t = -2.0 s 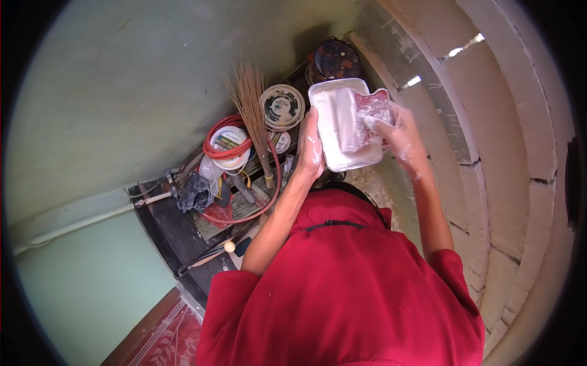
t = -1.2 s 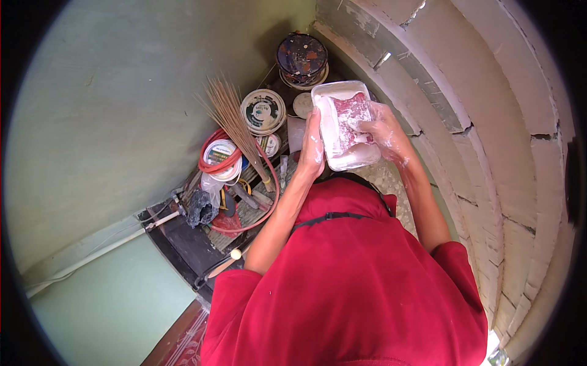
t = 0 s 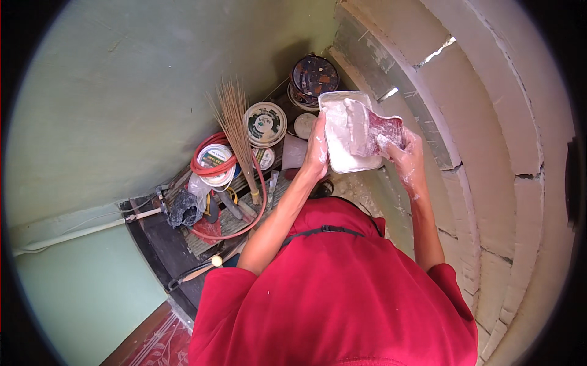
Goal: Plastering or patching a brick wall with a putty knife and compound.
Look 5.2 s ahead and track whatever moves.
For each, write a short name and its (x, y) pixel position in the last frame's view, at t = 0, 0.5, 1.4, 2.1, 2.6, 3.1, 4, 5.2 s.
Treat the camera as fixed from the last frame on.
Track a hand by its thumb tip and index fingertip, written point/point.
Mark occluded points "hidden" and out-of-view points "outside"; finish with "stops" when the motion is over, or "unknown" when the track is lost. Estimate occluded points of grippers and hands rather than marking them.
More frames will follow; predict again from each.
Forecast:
white rectangular plastic tray of compound: (349, 132) (347, 99) (329, 103) (291, 161) (287, 169) (283, 172) (283, 173) (294, 174)
red putty scraper: (376, 131) (386, 80) outside outside outside (389, 10) (392, 10) outside
left hand: (319, 115)/(335, 113) (316, 82)/(337, 82) (295, 92)/(317, 88) (258, 163)/(275, 152) (255, 172)/(271, 160) (251, 175)/(268, 162) (249, 176)/(265, 162) (259, 176)/(277, 162)
right hand: (384, 143)/(379, 135) (399, 86)/(391, 75) outside (377, 20)/(373, 17) (378, 22)/(373, 21) (386, 35)/(383, 33) (388, 35)/(386, 35) (383, 1)/(374, 5)

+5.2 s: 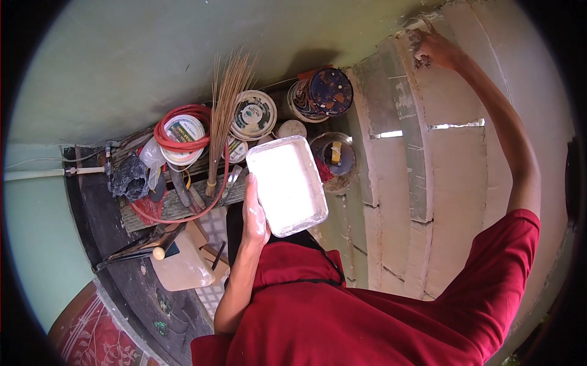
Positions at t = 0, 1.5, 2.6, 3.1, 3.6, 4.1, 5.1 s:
white rectangular plastic tray of compound: (286, 186) (280, 183) (278, 181) (281, 181) (281, 183) (280, 183) (329, 200)
red putty scraper: (420, 48) (423, 41) (433, 57) (437, 65) (441, 111) (434, 91) (368, 215)
left hand: (248, 177)/(268, 166) (239, 174)/(260, 164) (239, 171)/(260, 161) (240, 170)/(262, 159) (240, 172)/(262, 162) (242, 170)/(265, 160) (313, 173)/(328, 174)
right hand: (427, 56)/(418, 54) (412, 55)/(409, 47) (422, 67)/(422, 68) (429, 77)/(424, 71) (427, 119)/(424, 116) (422, 109)/(420, 106) (370, 227)/(365, 221)

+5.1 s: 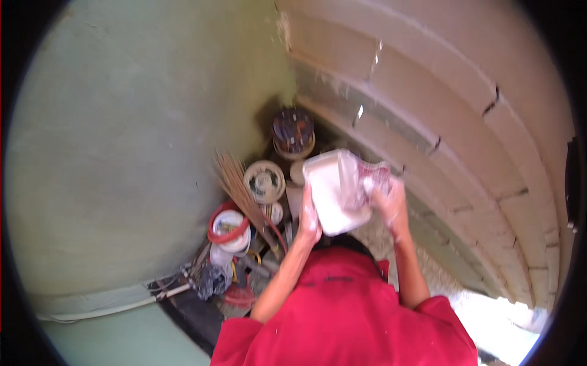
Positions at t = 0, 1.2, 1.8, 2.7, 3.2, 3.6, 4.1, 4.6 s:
white rectangular plastic tray of compound: (337, 192) (375, 229) (359, 217) (358, 202) (367, 201) (372, 204) (378, 207) (360, 204)
red putty scraper: (363, 179) (434, 186) (436, 168) (441, 185) (444, 188) (456, 178) (455, 204) (425, 155)
left hand: (306, 184)/(324, 176) (357, 217)/(369, 211) (339, 203)/(351, 198) (338, 185)/(352, 183) (350, 182)/(362, 181) (356, 186)/(367, 183) (361, 188)/(372, 187) (344, 185)/(356, 183)
right hand: (370, 187)/(368, 185) (432, 191)/(435, 185) (437, 161)/(442, 163) (443, 181)/(447, 182) (444, 189)/(450, 186) (458, 178)/(461, 178) (446, 206)/(448, 204) (419, 172)/(429, 160)

